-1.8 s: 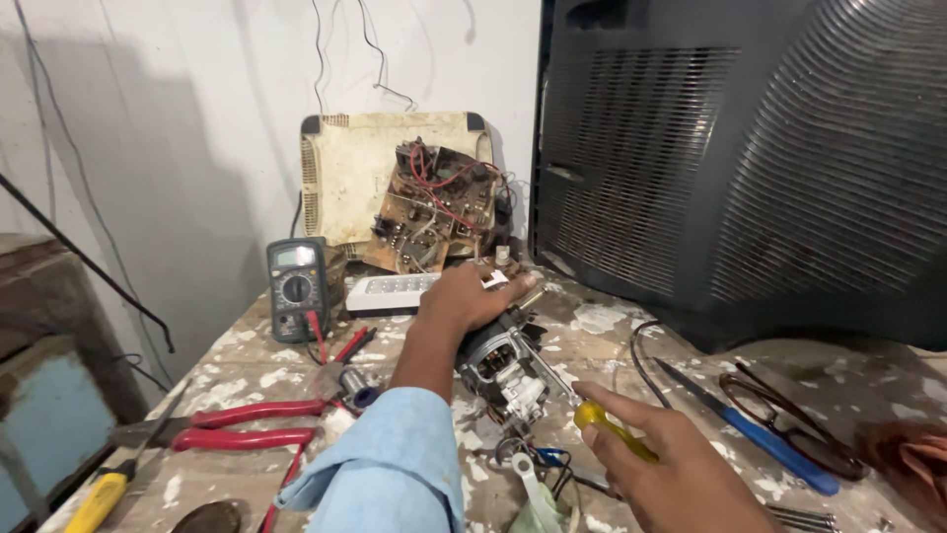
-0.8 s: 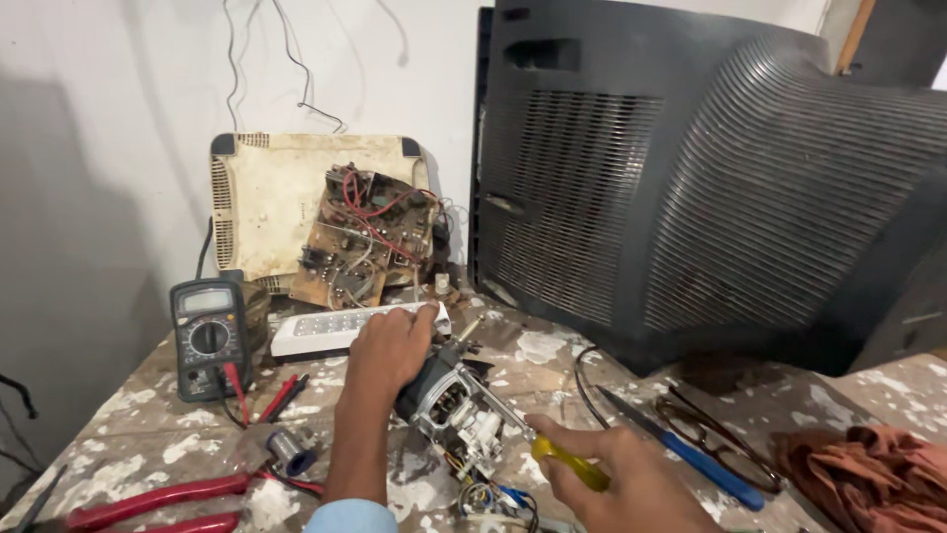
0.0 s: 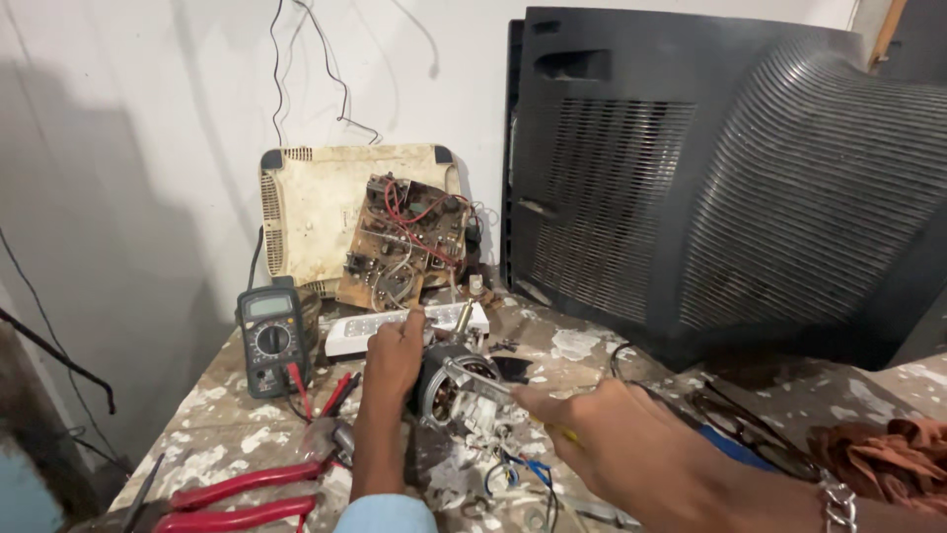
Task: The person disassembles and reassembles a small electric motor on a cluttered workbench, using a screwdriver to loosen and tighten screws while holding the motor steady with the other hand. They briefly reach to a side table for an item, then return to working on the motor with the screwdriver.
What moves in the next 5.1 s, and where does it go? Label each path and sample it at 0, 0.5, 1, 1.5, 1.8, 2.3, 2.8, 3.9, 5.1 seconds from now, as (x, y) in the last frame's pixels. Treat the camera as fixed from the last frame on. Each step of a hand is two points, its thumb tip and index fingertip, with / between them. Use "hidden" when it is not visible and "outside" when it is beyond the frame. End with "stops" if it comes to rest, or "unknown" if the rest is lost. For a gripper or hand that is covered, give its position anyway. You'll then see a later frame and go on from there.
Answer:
yellow-handled screwdriver: (550, 422) (557, 402) (560, 412) (554, 405) (566, 404) (534, 393) (536, 393) (554, 408) (646, 519)
small electric fan motor: (448, 385) (456, 383) (461, 388) (461, 387) (470, 391) (445, 389) (449, 388) (460, 384) (492, 394)
left hand: (423, 302)/(417, 335) (420, 303)/(418, 332) (436, 308)/(432, 334) (444, 307)/(427, 333) (470, 315)/(439, 324) (427, 311)/(401, 324) (424, 314)/(402, 327) (444, 311)/(419, 324) outside/(562, 507)
right hand: (561, 433)/(514, 390) (605, 445)/(527, 398) (579, 458)/(551, 385) (555, 392)/(597, 444) (559, 409)/(576, 452) (527, 404)/(529, 396) (512, 412)/(514, 379) (590, 449)/(548, 418) outside

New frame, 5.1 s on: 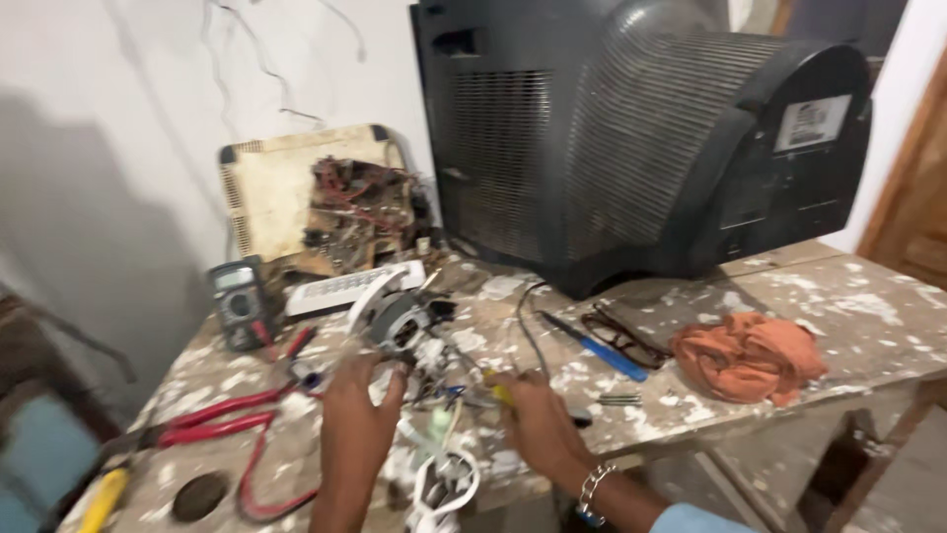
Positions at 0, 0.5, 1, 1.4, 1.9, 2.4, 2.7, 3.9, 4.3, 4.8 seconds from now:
yellow-handled screwdriver: (497, 386) (493, 389) (504, 402) (504, 402) (504, 402) (473, 361) (455, 357) (498, 358) stops
left hand: (400, 372)/(380, 356) (357, 461)/(360, 448) outside/(318, 499) outside (362, 456)/(352, 431) (350, 411)/(341, 386) (338, 399)/(329, 373) (112, 482)/(92, 411) outside outside
right hand: (513, 411)/(491, 383) (503, 452)/(499, 416) unknown

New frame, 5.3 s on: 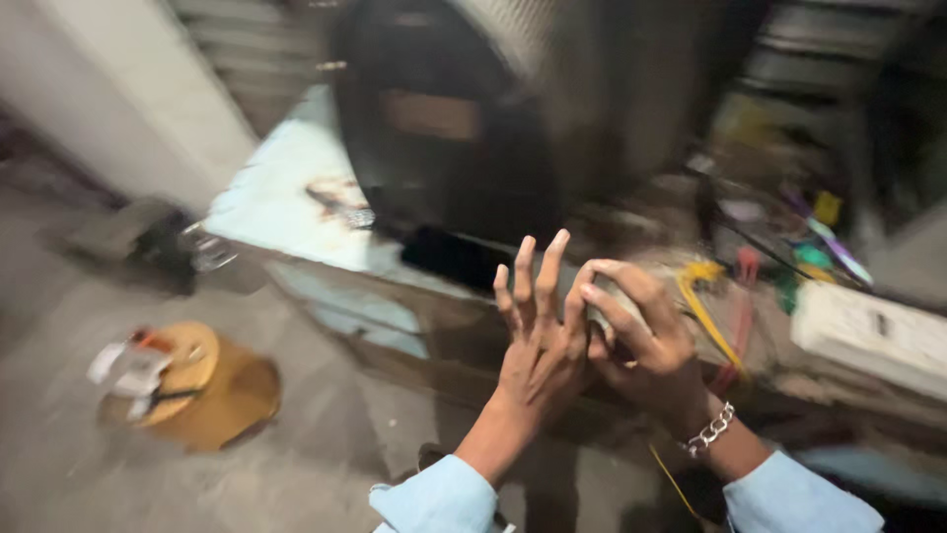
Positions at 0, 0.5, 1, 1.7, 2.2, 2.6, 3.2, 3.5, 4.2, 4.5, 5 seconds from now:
thin metal screwdriver bit: hidden hidden hidden hidden hidden hidden hidden hidden hidden (152, 308) (137, 296)
left hand: (598, 315)/(583, 265) (225, 306)/(180, 277) (234, 374)/(171, 365) (215, 324)/(200, 327) (150, 330)/(145, 337) (130, 304)/(124, 315) (130, 317)/(128, 323) (138, 319)/(137, 321) (140, 315)/(142, 315) (139, 319)/(140, 319) (132, 307)/(131, 307)
right hand: (596, 322)/(590, 286) (216, 299)/(162, 263) (260, 300)/(235, 277) (197, 295)/(186, 275) (147, 296)/(143, 285) (158, 294)/(156, 292) (163, 303)/(164, 300) (164, 304)/(166, 301) (167, 303)/(168, 300) (156, 307)/(156, 303) (144, 289)/(144, 287)

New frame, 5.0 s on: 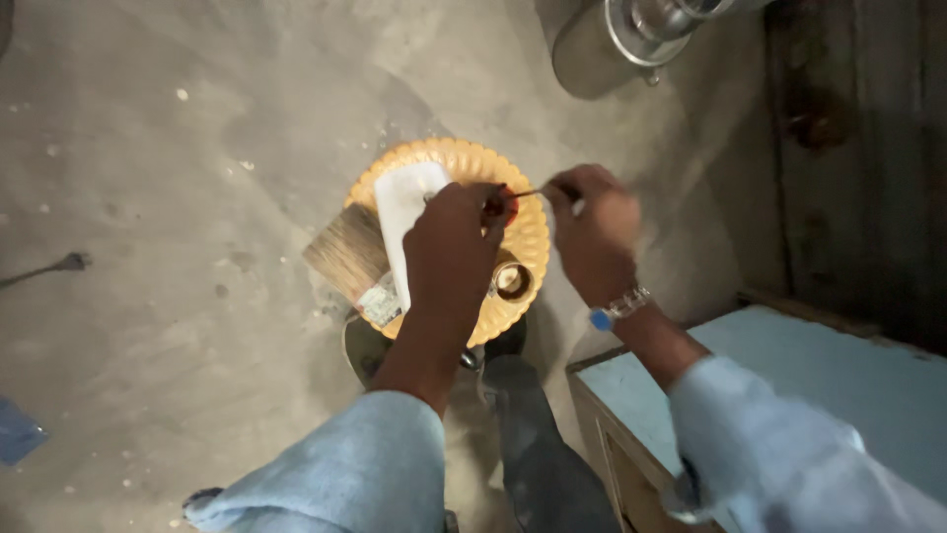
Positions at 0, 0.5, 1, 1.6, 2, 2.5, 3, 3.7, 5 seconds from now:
thin metal screwdriver bit: (527, 192) (756, 223) hidden hidden hidden hidden hidden hidden outside
left hand: (501, 217)/(495, 203) (740, 212)/(726, 229) unknown
right hand: (550, 189)/(554, 186) (901, 180)/(820, 184) unknown

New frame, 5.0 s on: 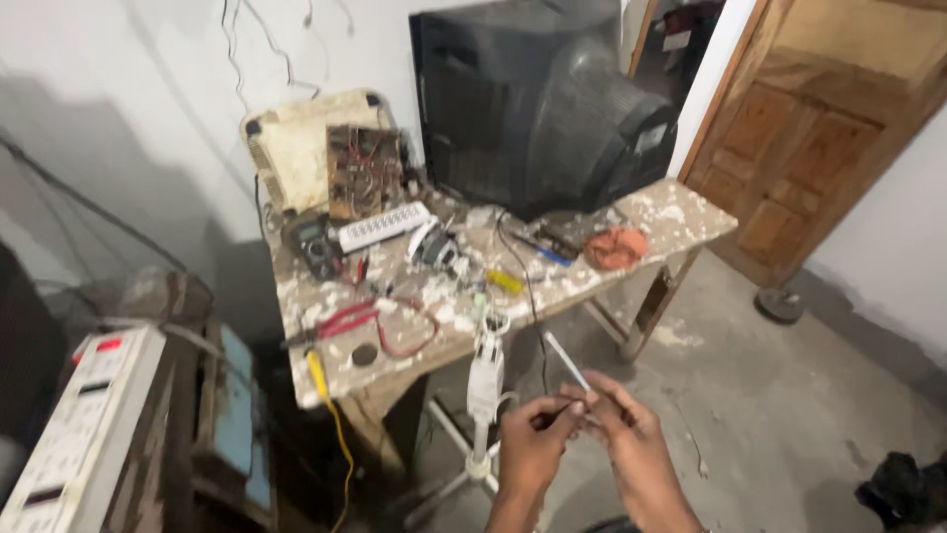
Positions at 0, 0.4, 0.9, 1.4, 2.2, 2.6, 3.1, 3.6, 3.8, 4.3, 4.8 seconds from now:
thin metal screwdriver bit: (568, 364) (521, 303) (511, 290) (475, 272) (464, 280) (469, 287) (466, 284) (465, 285) (464, 282) (463, 272) (458, 259)
left hand: (578, 411)/(579, 410) (502, 293)/(518, 293) (507, 291)/(514, 296) (450, 277)/(413, 237) (457, 289)/(417, 246) (460, 290)/(421, 245) (466, 289)/(419, 249) (461, 289)/(417, 243) (460, 289)/(419, 244) (457, 287)/(418, 247) (455, 282)/(415, 244)
right hand: (594, 396)/(581, 379) (547, 321)/(535, 317) (513, 292)/(508, 305) (492, 284)/(488, 285) (475, 284)/(467, 279) (480, 293)/(472, 286) (478, 291)/(470, 287) (476, 287)/(467, 289) (474, 280)/(465, 289) (468, 274)/(464, 281) (463, 257)/(464, 263)

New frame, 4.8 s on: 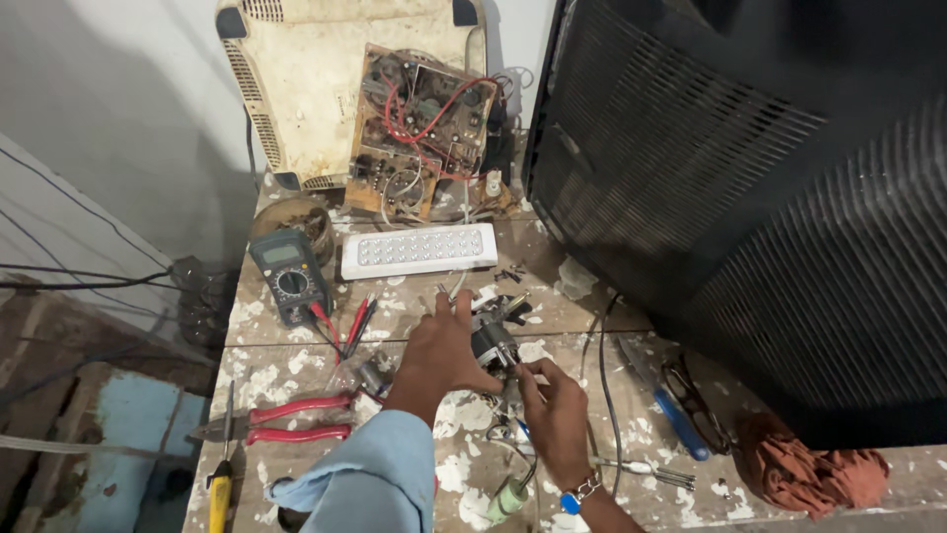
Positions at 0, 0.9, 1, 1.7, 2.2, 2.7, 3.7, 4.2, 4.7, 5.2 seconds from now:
yellow-handled screwdriver: (568, 469) (568, 469) (568, 469) (554, 416) (563, 418) (544, 405) (521, 441) (521, 443) (526, 411) (536, 425)
small electric fan motor: (491, 342) (489, 345) (487, 347) (484, 361) (481, 358) (468, 354) stops
thin metal screwdriver bit: (512, 363) (510, 366) (508, 367) (530, 384) (557, 377) (539, 353) (532, 310) (530, 294) (523, 295) hidden
left hand: (495, 389)/(460, 290) (494, 390)/(461, 296) (491, 392)/(460, 300) (482, 409)/(457, 305) (501, 395)/(480, 350) (516, 352)/(533, 342) (510, 368)/(510, 394) (515, 356)/(526, 368) (511, 335)/(518, 360) (531, 336)/(546, 364)
right hand: (520, 367)/(521, 370) (520, 380)/(520, 358) (515, 379)/(510, 361) (543, 419)/(560, 412) (547, 383)/(556, 388) (530, 361)/(531, 383) (528, 317)/(512, 335) (522, 301)/(511, 316) (516, 293)/(506, 307) (507, 306)/(508, 309)

